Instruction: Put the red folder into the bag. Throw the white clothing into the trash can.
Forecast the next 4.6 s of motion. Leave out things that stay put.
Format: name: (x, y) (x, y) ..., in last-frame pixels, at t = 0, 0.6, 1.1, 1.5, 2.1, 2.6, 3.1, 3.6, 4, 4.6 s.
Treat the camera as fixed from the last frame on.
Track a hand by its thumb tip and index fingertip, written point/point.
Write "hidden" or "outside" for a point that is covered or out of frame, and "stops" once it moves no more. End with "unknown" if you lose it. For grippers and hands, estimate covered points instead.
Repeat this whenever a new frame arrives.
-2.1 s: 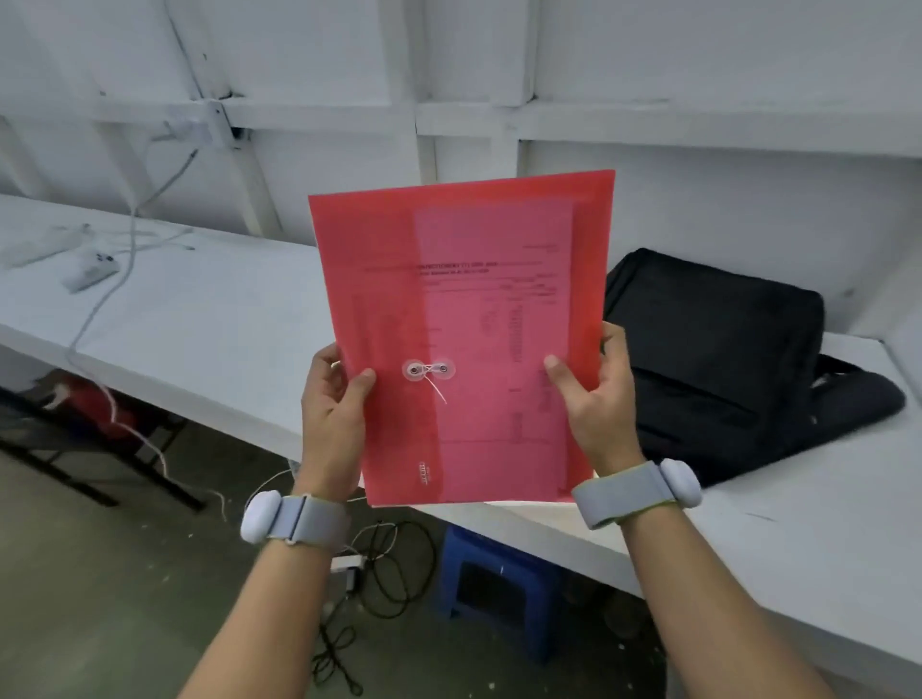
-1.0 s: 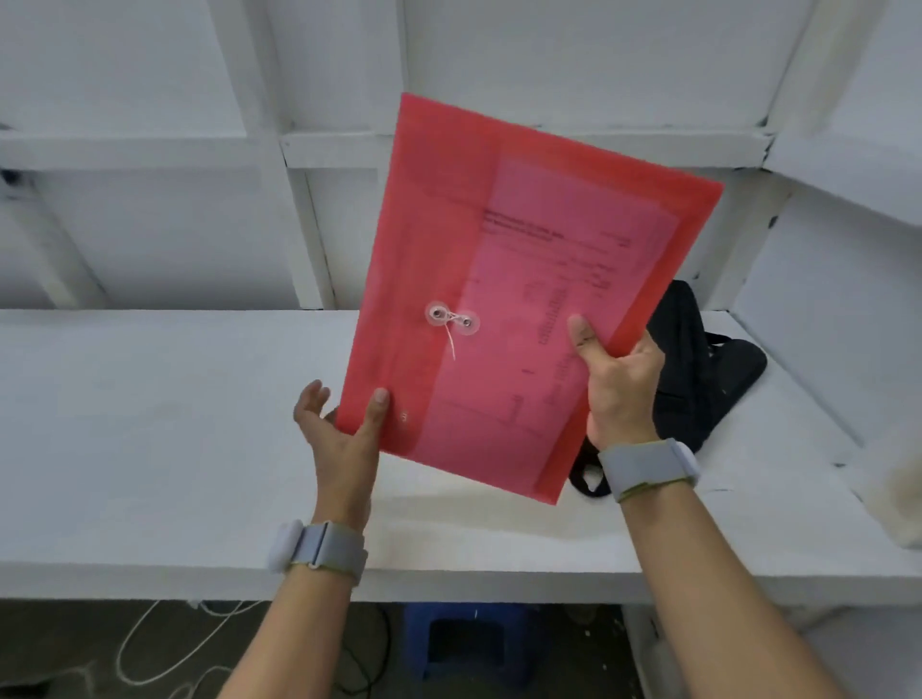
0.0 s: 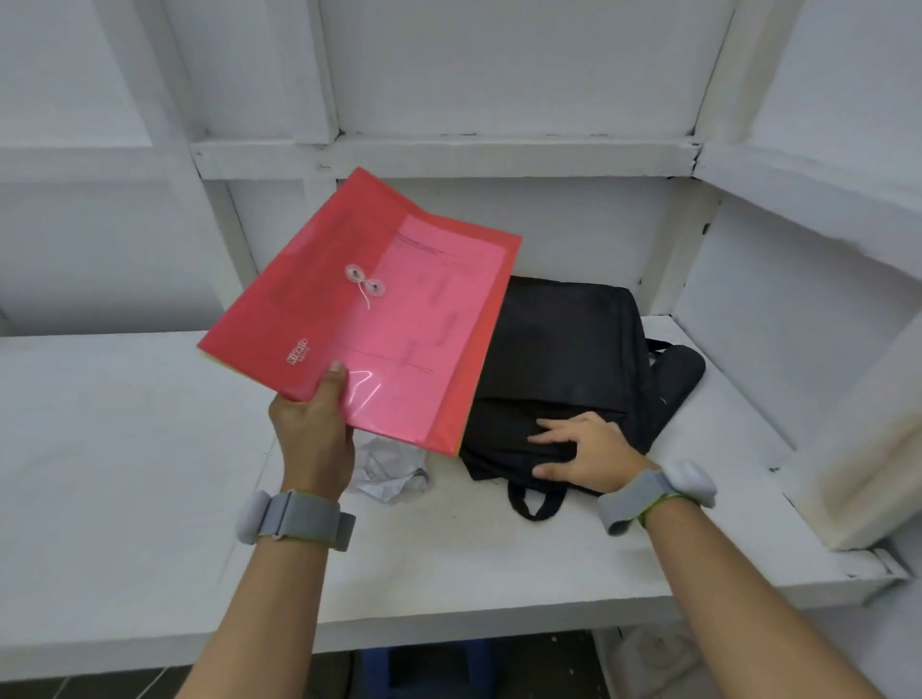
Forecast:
red document folder stack: (386, 314) (314, 339) (317, 392) (441, 422) (473, 408) (482, 406) hidden hidden hidden hidden
black backpack: (565, 378) (547, 374) (528, 379) (545, 368) (556, 364) (549, 368) (538, 374) (546, 381) stops
crumpled white sheet: (386, 461) (386, 461) (386, 461) (386, 461) (386, 461) (386, 461) (386, 461) (386, 461) (276, 357) (534, 385)
left hand: (347, 366)/(339, 356) (275, 392)/(266, 381) (268, 428)/(262, 421) (396, 447)/(391, 435) (431, 412)/(441, 392) (458, 406)/(467, 410) (382, 383)/(394, 393) (318, 376)/(253, 367) (306, 370)/(282, 365) (504, 414)/(509, 363)
right hand: (531, 473)/(527, 444) (464, 377)/(480, 406) (499, 280)/(510, 309) (452, 295)/(454, 307) (468, 326)/(467, 337) (468, 355)/(464, 365) (434, 428)/(429, 414) (354, 365)/(386, 375) (334, 349)/(343, 350) (589, 411)/(602, 409)

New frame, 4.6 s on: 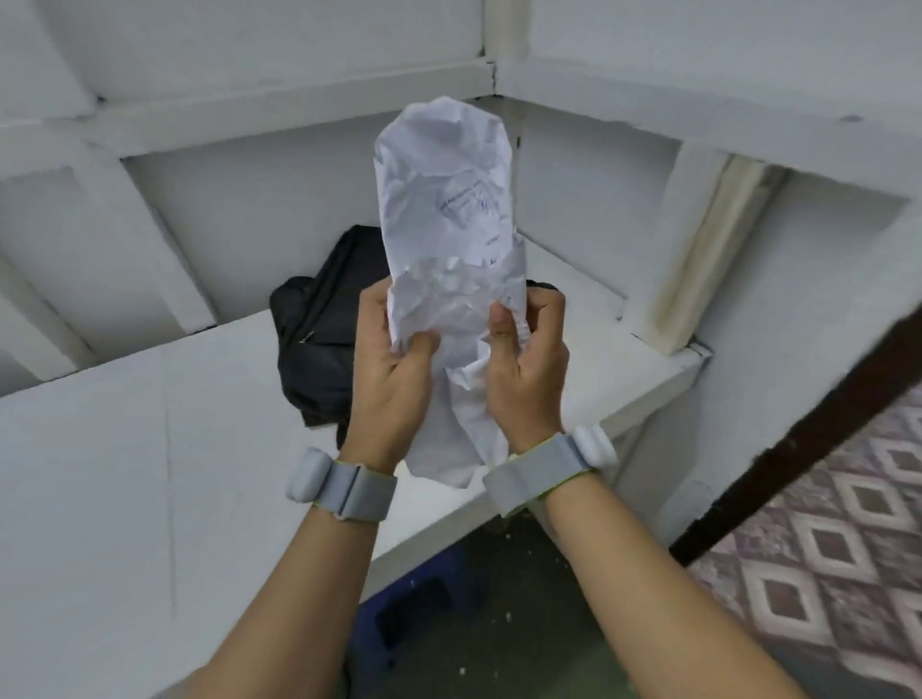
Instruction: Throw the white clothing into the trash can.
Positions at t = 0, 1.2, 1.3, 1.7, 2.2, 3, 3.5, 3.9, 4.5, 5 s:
crumpled white sheet: (449, 288) outside outside outside outside outside outside outside outside outside
left hand: (428, 331)/(418, 280) outside outside outside outside outside outside outside outside outside
right hand: (499, 301)/(507, 296) outside outside outside outside outside outside outside outside outside

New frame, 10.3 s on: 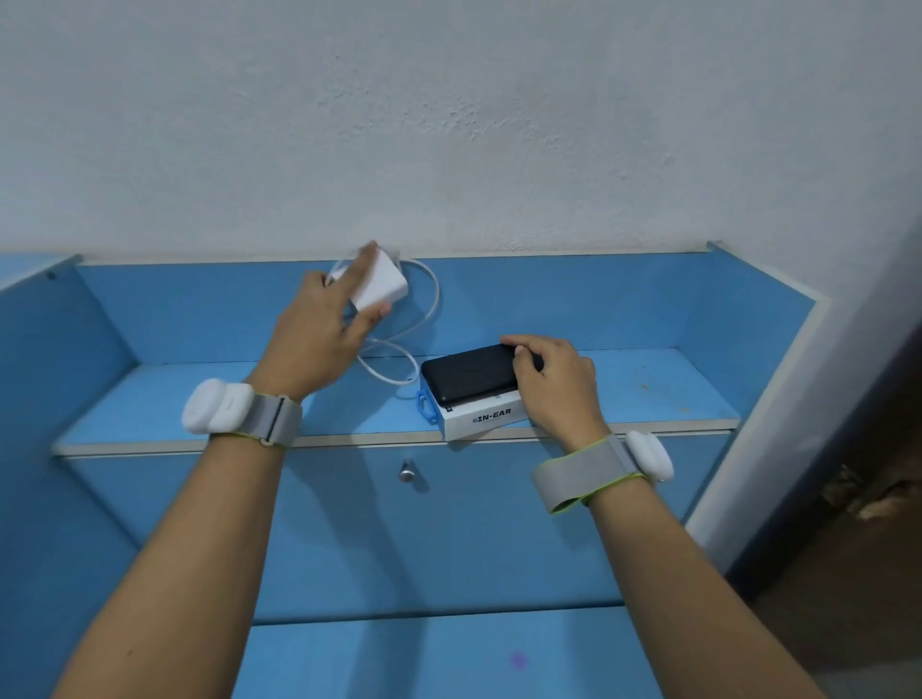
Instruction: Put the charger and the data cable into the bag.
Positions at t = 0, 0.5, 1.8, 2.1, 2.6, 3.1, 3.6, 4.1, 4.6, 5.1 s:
black power bank: (478, 372) (460, 371) (465, 375) (581, 407) outside outside outside outside hidden hidden
white charger with cable: (373, 280) (467, 338) (495, 351) (624, 383) outside outside outside outside hidden hidden
blue and white earphone box: (478, 412) (478, 412) (476, 403) (593, 446) outside outside outside outside hidden hidden
left hand: (383, 298)/(370, 238) (477, 354)/(451, 309) (464, 415)/(451, 311) (573, 457)/(573, 337) outside outside outside outside unknown
right hand: (523, 345)/(499, 339) (475, 314)/(476, 341) (501, 333)/(501, 331) (643, 366)/(631, 367) outside outside outside outside unknown

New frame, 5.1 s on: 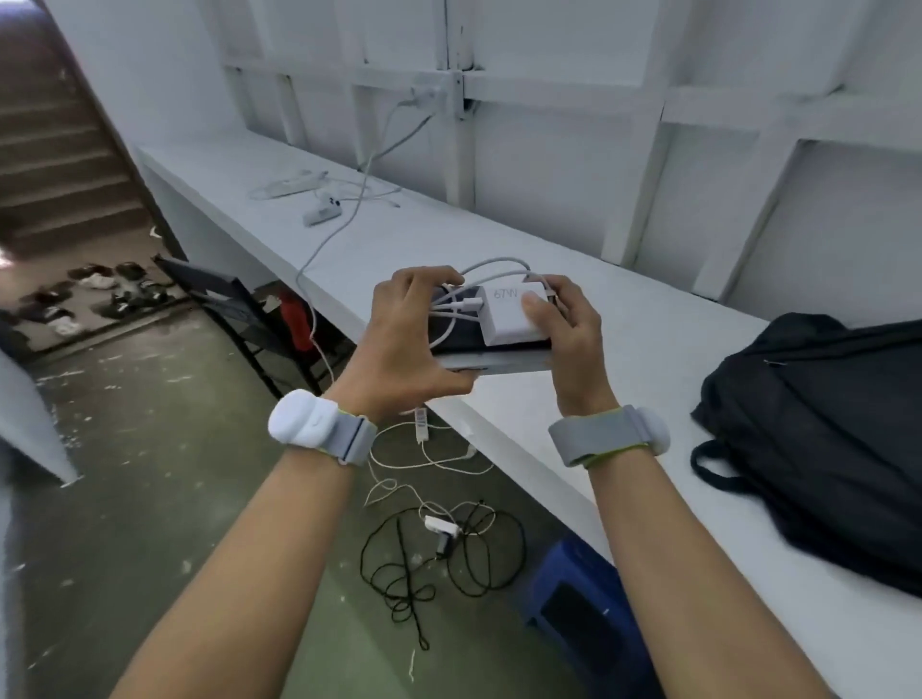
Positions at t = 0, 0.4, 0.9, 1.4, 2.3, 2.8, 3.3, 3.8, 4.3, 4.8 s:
black power bank: (480, 334) (570, 224) (579, 237) (592, 220) stops
white charger with cable: (513, 311) (610, 269) (636, 307) (637, 303) (657, 248) (664, 242) (698, 226) (649, 275) (639, 295) (635, 311)
blue and white earphone box: (493, 360) (578, 265) (590, 286) (592, 274) stops
left hand: (471, 373)/(459, 285) (572, 305)/(576, 250) (590, 327)/(614, 297) (612, 287)/(616, 288) (650, 218)/(629, 226) (631, 212)/(637, 232) (654, 280)/(646, 311) (635, 273)/(621, 271) (629, 274)/(627, 276) (610, 278)/(632, 263)
right hand: (525, 295)/(520, 288) (619, 254)/(619, 258) (645, 298)/(645, 299) (629, 291)/(640, 287) (628, 251)/(653, 262) (677, 209)/(669, 232) (728, 206)/(708, 232) (642, 249)/(635, 251) (635, 277)/(645, 266) (633, 294)/(633, 294)

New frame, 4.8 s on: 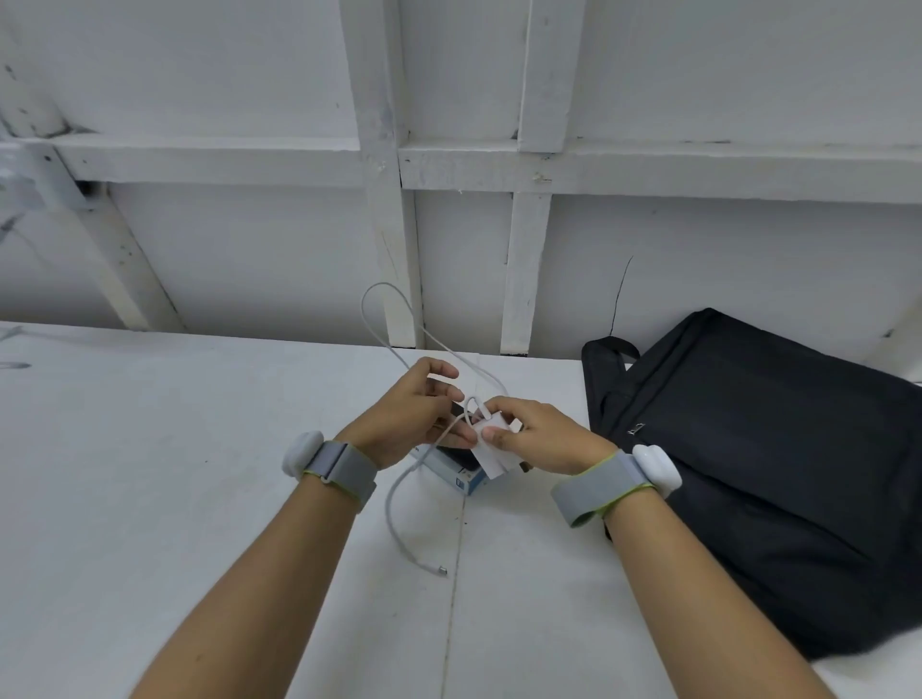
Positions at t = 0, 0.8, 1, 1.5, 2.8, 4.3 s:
black power bank: (455, 454) (444, 401) (400, 391) (351, 451) (317, 452) (317, 452)
white charger with cable: (494, 444) (529, 447) (533, 439) (520, 422) (527, 355) (496, 463)
blue and white earphone box: (454, 474) (454, 424) (409, 419) (355, 481) (318, 488) (318, 488)
left hand: (445, 415)/(460, 383) (435, 439)/(463, 371) (398, 433)/(416, 361) (353, 494)/(373, 423) (517, 427)/(520, 459) (467, 422)/(462, 425)
right hand: (482, 425)/(477, 417) (521, 436)/(509, 426) (528, 427)/(516, 415) (520, 411)/(513, 402) (545, 342)/(537, 346) (479, 442)/(484, 439)

